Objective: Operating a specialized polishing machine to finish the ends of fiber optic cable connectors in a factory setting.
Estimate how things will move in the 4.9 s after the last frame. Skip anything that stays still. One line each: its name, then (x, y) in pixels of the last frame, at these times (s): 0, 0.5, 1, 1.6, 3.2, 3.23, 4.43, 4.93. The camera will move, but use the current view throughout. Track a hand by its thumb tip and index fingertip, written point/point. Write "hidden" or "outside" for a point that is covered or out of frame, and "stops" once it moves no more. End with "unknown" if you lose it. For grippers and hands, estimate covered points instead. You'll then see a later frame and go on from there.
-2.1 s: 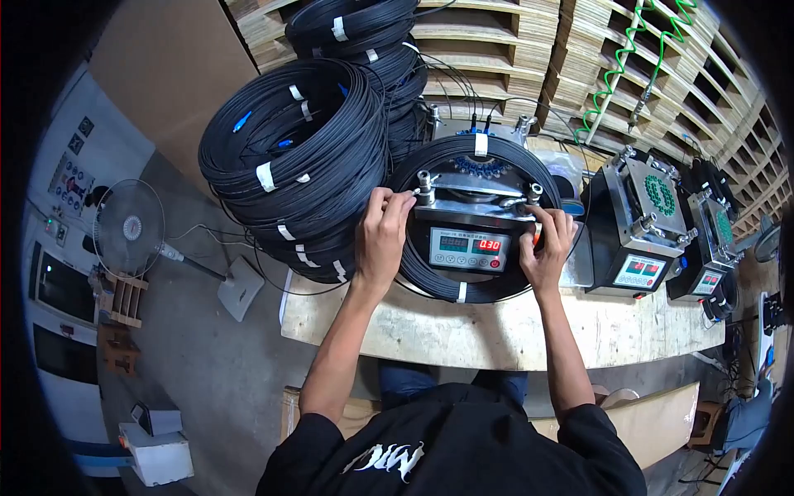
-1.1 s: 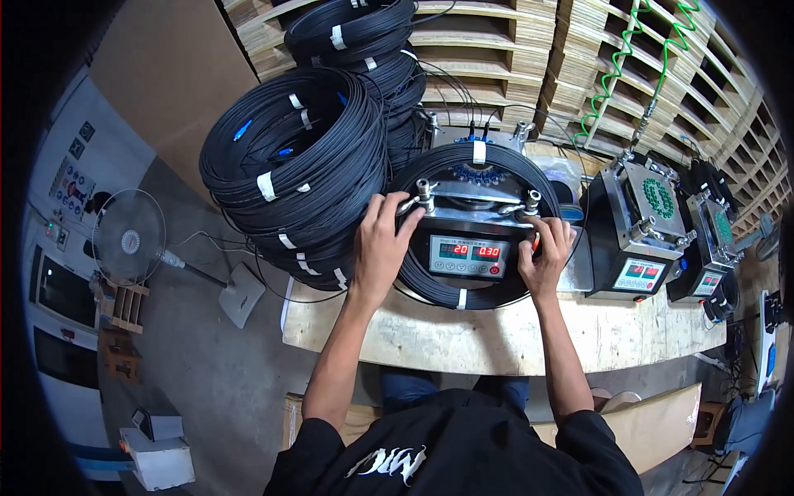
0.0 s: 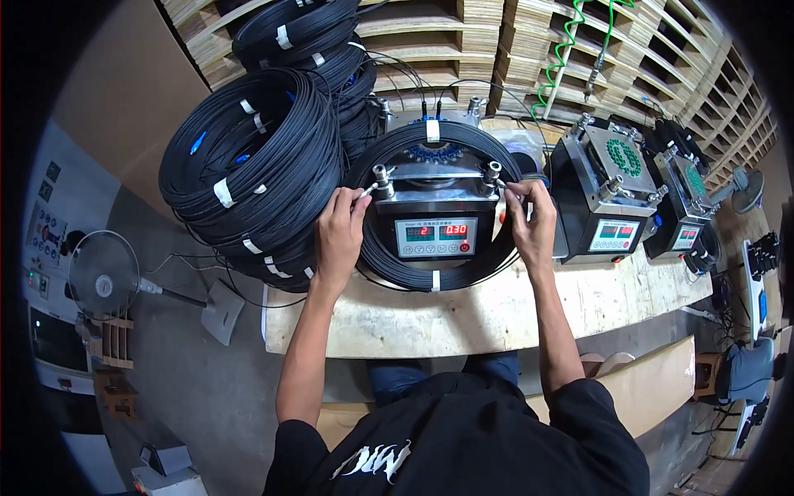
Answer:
left hand: (366, 198)/(359, 199) (364, 199)/(357, 199) (365, 202)/(358, 200) (367, 202)/(360, 199) (364, 198)/(358, 194) (364, 198)/(358, 194) (336, 227)/(338, 227) (362, 224)/(335, 221)
right hand: (509, 194)/(513, 191) (504, 194)/(518, 193) (514, 189)/(527, 185) (505, 190)/(519, 193) (435, 296)/(453, 273) (436, 297)/(454, 274) (543, 185)/(515, 181) (520, 193)/(526, 186)

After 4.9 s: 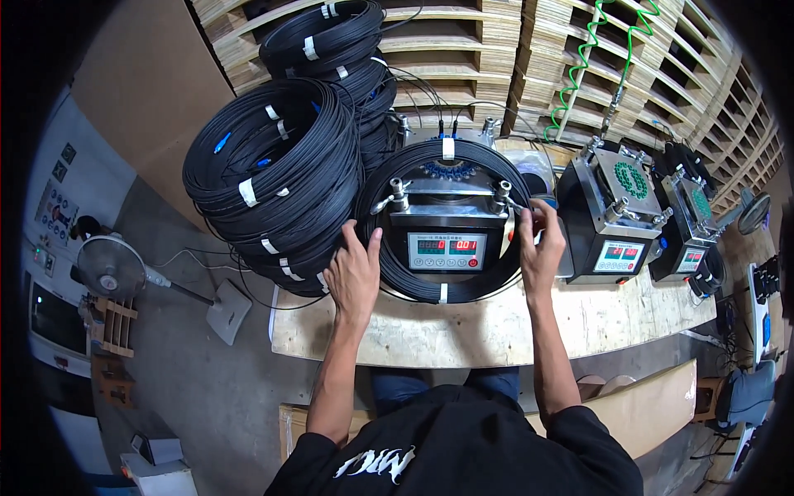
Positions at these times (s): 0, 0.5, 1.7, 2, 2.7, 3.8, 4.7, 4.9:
metal clamp post with lever: (404, 129) (404, 129) (386, 129) (415, 131) (406, 132) (405, 133) hidden hidden
left hand: (378, 233)/(352, 228) (372, 215)/(352, 221) (378, 116)/(377, 118) (414, 106)/(395, 106) (392, 110)/(404, 125) (403, 123)/(413, 119) (407, 114)/(413, 128) (399, 114)/(403, 133)
right hand: (531, 213)/(537, 206) (520, 208)/(525, 212) (481, 115)/(485, 127) (497, 127)/(504, 121) (499, 121)/(485, 123) (488, 130)/(492, 119) (491, 122)/(491, 116) (480, 110)/(484, 108)

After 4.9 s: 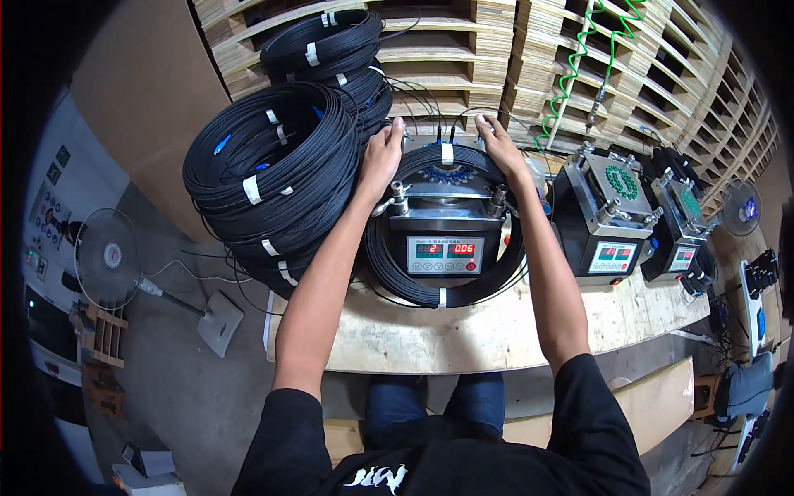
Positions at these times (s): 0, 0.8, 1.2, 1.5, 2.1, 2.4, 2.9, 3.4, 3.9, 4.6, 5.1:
left hand: (398, 118)/(401, 138) (400, 113)/(399, 126) (400, 116)/(396, 122) (394, 116)/(387, 126) (394, 116)/(389, 125) (396, 115)/(395, 123) (388, 112)/(393, 124) (392, 114)/(398, 130) (402, 119)/(400, 127) (399, 118)/(387, 121) (394, 115)/(379, 116)
right hand: (476, 116)/(479, 115) (491, 117)/(491, 122) (496, 115)/(496, 125) (498, 118)/(496, 125) (498, 119)/(497, 130) (500, 120)/(502, 131) (493, 121)/(495, 122) stops

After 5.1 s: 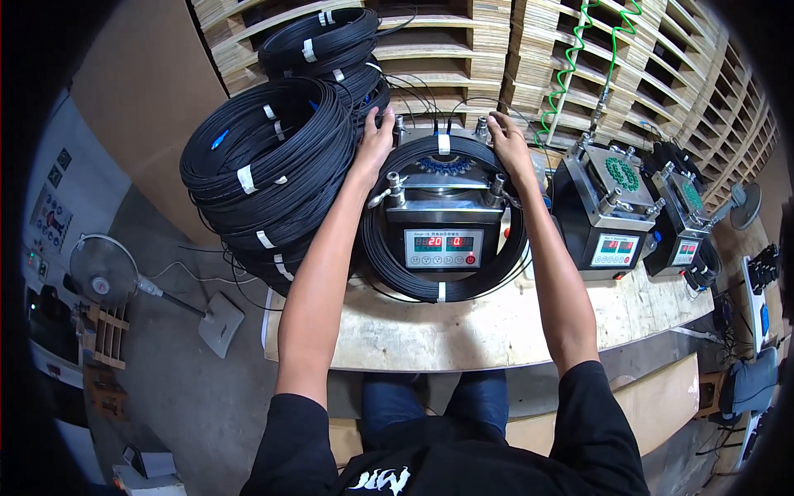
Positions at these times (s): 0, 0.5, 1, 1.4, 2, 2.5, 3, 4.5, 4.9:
left hand: (390, 109)/(375, 112) (393, 113)/(379, 116) (405, 113)/(382, 110) (406, 114)/(380, 111) (404, 114)/(380, 111) (401, 116)/(387, 108) (405, 110)/(385, 108) (410, 110)/(401, 124) (412, 109)/(402, 121)

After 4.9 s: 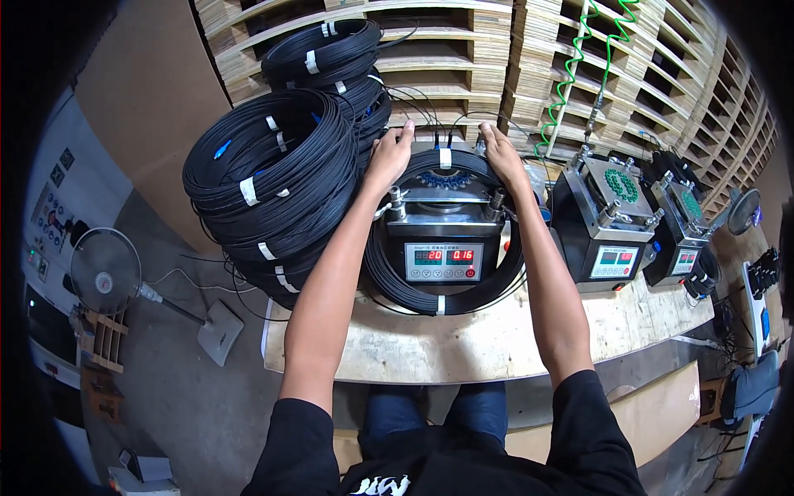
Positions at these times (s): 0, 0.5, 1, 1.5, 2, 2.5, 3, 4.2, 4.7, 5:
left hand: (410, 122)/(401, 135) (413, 123)/(400, 122) (418, 125)/(408, 127) (408, 131)/(393, 129) (412, 132)/(400, 128) (421, 131)/(407, 123) (408, 126)/(387, 124) (402, 119)/(391, 119) (401, 124)/(391, 124) (396, 122)/(386, 127)

